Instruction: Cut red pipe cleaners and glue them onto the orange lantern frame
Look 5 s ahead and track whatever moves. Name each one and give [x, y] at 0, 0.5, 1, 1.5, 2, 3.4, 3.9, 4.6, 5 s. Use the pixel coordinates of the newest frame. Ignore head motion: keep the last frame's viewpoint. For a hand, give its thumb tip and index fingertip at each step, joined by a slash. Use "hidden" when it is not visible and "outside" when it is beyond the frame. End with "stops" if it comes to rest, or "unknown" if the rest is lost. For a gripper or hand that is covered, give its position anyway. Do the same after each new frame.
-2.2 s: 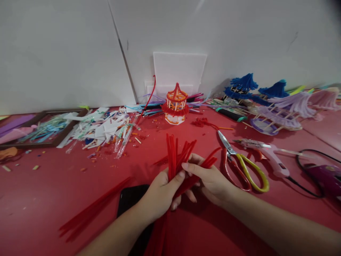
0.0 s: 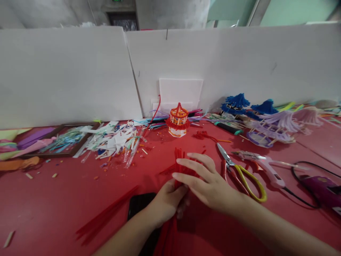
bundle of red pipe cleaners: [175, 196] [173, 207] [177, 195] [184, 183] [189, 184] [183, 180] [189, 190] [193, 203] [192, 194]
bunch of long red pipe cleaners: hidden [179, 177] [175, 150] [171, 64] [172, 94] [170, 109] stops
left hand: [191, 180]/[188, 197] [192, 181]/[190, 199] [191, 181]/[186, 188] [191, 180]/[187, 189] [189, 186]/[188, 192] [192, 182]/[188, 186] [195, 189]/[193, 197] [207, 203]/[204, 201] [200, 188]/[200, 198]
right hand: [191, 178]/[175, 174] [184, 172]/[166, 172] [177, 125]/[175, 133] [194, 80]/[192, 81] [184, 108]/[185, 105] [227, 95]/[219, 106] [189, 194]/[194, 206] [200, 137]/[200, 148] [206, 152]/[200, 154]

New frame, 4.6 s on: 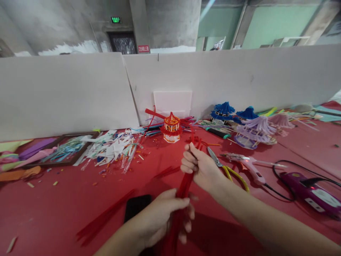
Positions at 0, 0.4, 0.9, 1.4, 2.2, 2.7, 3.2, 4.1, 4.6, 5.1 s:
bundle of red pipe cleaners: [181, 198] [182, 193] [182, 196] [175, 204] [175, 203] [175, 203] [174, 204] [175, 206] [176, 213] [172, 216]
left hand: [192, 197]/[192, 198] [189, 187]/[190, 196] [188, 197]/[190, 204] [179, 187]/[184, 189] [183, 190]/[187, 193] [183, 189]/[185, 193] [184, 186]/[186, 191] [185, 185]/[187, 195] [186, 188]/[186, 199] [176, 184]/[180, 189]
right hand: [186, 141]/[187, 151] [192, 154]/[189, 157] [196, 152]/[195, 156] [190, 164]/[194, 163] [184, 171]/[186, 160] [188, 166]/[188, 157] [184, 171]/[184, 167] [185, 168]/[184, 169] [226, 139]/[227, 143] [200, 151]/[199, 160]

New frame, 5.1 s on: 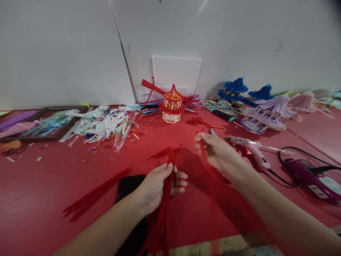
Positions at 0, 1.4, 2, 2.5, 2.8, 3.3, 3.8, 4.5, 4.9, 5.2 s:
bundle of red pipe cleaners: [166, 198] [163, 196] [164, 202] [164, 204] [163, 205] [162, 209] [155, 212] [151, 218] [159, 204] [165, 203]
small bunch of red pipe cleaners: [95, 195] [95, 195] [95, 195] [95, 195] [95, 195] [95, 195] [95, 195] [93, 200] [152, 208] [161, 210]
left hand: [172, 166]/[176, 171] [179, 164]/[180, 170] [181, 166]/[185, 174] [180, 170]/[186, 182] [174, 164]/[182, 176] [181, 169]/[179, 180] [180, 172]/[172, 181] [174, 179]/[167, 182] unknown
right hand: [203, 132]/[201, 142] [177, 164]/[177, 160] [180, 159]/[182, 159] [179, 161]/[174, 154] [178, 163]/[172, 159] [177, 165]/[178, 168] [141, 165]/[137, 168] [117, 174]/[118, 177] [172, 178]/[175, 186] [181, 174]/[178, 178]

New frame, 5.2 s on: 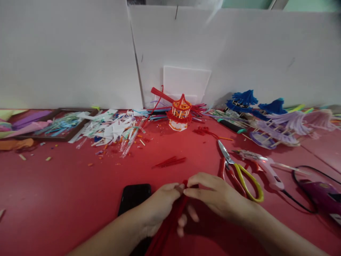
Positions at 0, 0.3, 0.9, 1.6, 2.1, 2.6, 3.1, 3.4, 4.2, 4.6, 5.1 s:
bundle of red pipe cleaners: [172, 217] [171, 217] [173, 216] [174, 216] [173, 218] [173, 216] [171, 222] [170, 226] [161, 213] [184, 133] [177, 134]
left hand: [184, 182]/[194, 194] [184, 178]/[189, 192] [189, 180]/[190, 198] [193, 184]/[190, 204] [190, 184]/[188, 205] [189, 182]/[186, 202] [195, 186]/[187, 206] [197, 189]/[190, 208] [184, 174]/[193, 189] [191, 165]/[194, 159] [189, 160]/[191, 165]
right hand: [190, 187]/[186, 191] [191, 177]/[187, 176] [191, 179]/[187, 174] [194, 181]/[187, 176] [193, 186]/[187, 180] [195, 193]/[188, 171] [194, 182]/[187, 178] [196, 194]/[189, 190] [199, 173]/[197, 182] [191, 170]/[190, 178] [189, 171]/[189, 186]

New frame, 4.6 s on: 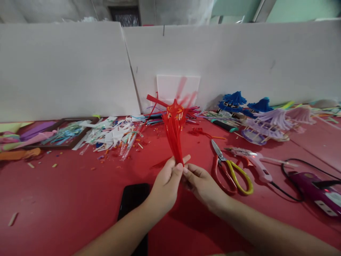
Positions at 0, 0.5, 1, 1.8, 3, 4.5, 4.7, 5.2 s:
bundle of red pipe cleaners: [175, 135] [169, 137] [167, 143] [168, 142] [169, 144] [130, 132] [134, 133] [164, 124]
left hand: [182, 164]/[186, 159] [180, 159]/[183, 164] [179, 161]/[182, 168] [181, 164]/[181, 176] [182, 165]/[183, 178] [153, 149]/[157, 156] [156, 150]/[159, 157] [171, 159]/[174, 168]
right hand: [182, 167]/[183, 176] [179, 169]/[182, 183] [180, 174]/[178, 184] [184, 184]/[187, 193] [182, 182]/[185, 193] [175, 157]/[173, 158] [179, 154]/[173, 150] [176, 159]/[177, 157]

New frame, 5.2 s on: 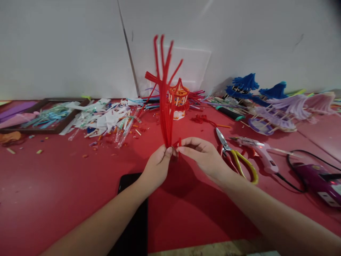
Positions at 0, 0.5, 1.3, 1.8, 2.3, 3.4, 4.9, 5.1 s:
bundle of red pipe cleaners: [166, 107] [167, 106] [185, 116] [199, 123] [199, 115] [199, 114] [147, 111] [156, 113]
left hand: [173, 147]/[176, 157] [182, 150]/[183, 160] [188, 160]/[184, 174] [197, 176]/[190, 165] [190, 167]/[187, 175] [191, 167]/[190, 168] [173, 147]/[178, 155] [175, 148]/[181, 156]
right hand: [179, 147]/[180, 145] [180, 148]/[182, 146] [184, 155]/[174, 156] [193, 143]/[190, 148] [192, 144]/[189, 151] [188, 147]/[183, 154] [175, 158]/[173, 170] [172, 160]/[176, 172]

